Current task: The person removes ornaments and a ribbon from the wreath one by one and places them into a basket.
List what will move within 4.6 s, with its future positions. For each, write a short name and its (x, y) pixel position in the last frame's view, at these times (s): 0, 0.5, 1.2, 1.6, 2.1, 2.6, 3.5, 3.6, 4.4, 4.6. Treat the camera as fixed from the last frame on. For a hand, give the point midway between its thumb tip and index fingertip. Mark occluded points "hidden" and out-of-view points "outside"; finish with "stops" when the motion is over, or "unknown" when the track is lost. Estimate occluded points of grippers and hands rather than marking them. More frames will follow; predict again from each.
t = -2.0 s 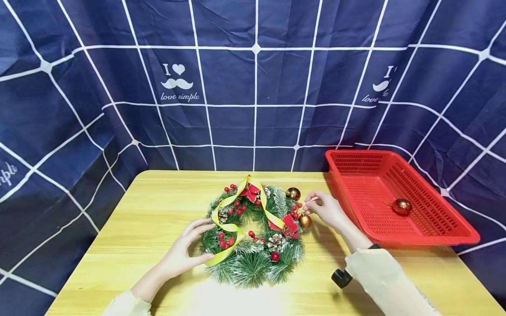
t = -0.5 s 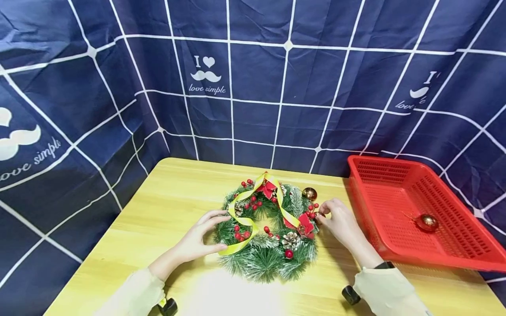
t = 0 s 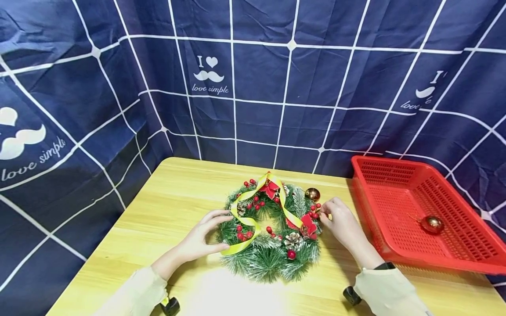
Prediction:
small matte gold ball ornament: hidden (322, 219) (323, 224) (331, 230) hidden hidden hidden hidden (340, 236) (342, 236)

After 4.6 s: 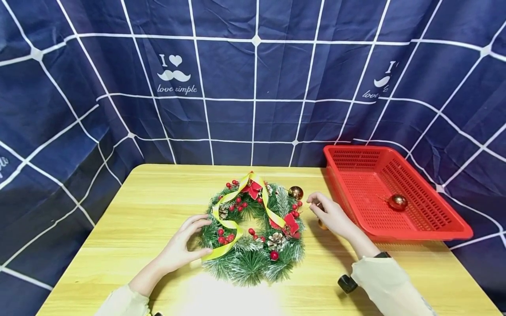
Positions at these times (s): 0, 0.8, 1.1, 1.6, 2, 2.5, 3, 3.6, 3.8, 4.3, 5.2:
small matte gold ball ornament: (322, 224) (315, 220) (315, 220) (350, 200) (371, 201) (368, 218) (367, 220) hidden hidden hidden hidden
right hand: (317, 205) (321, 206) (325, 201) (363, 180) (389, 184) (382, 201) (379, 209) (377, 185) (348, 179) (306, 183) (305, 188)

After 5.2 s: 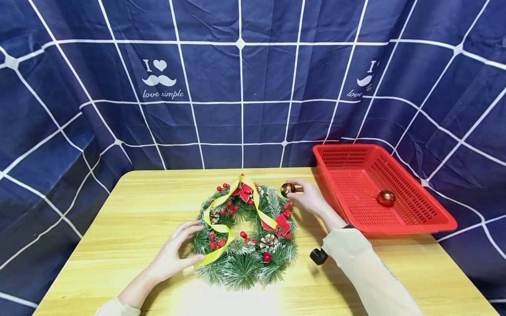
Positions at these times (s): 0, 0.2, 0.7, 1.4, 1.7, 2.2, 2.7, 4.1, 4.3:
shiny gold ball ornament: (288, 190) (287, 183) (286, 179) (285, 181) (290, 178) (310, 173) (344, 171) (370, 195) (371, 196)
right hand: (296, 188) (295, 182) (294, 178) (295, 178) (299, 176) (321, 170) (355, 171) (385, 195) (386, 197)

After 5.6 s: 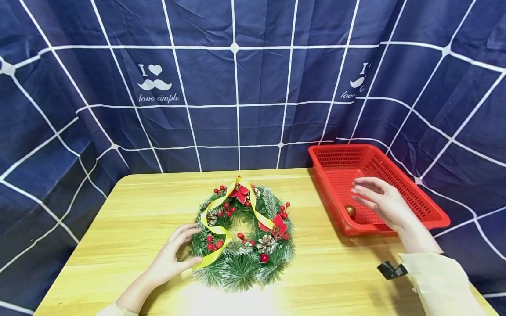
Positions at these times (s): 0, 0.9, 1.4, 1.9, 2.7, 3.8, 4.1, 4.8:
yellow ribbon: (222, 197) (222, 197) (222, 197) (223, 197) (223, 197) (240, 200) (243, 198) (258, 193)
right hand: (366, 186) (281, 190) (266, 199) (262, 200) (262, 200) (283, 178) (290, 172) (319, 154)

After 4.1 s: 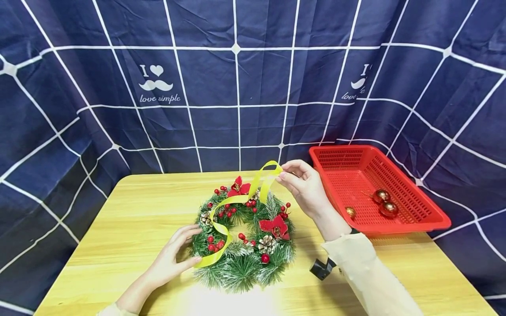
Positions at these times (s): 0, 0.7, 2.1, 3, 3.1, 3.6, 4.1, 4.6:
yellow ribbon: (244, 198) (259, 193) (310, 196) (372, 161) (372, 156) (381, 173) (373, 191) (352, 202)
right hand: (291, 172) (319, 154) (373, 145) (441, 106) (449, 107) (444, 140) (426, 163) (401, 167)

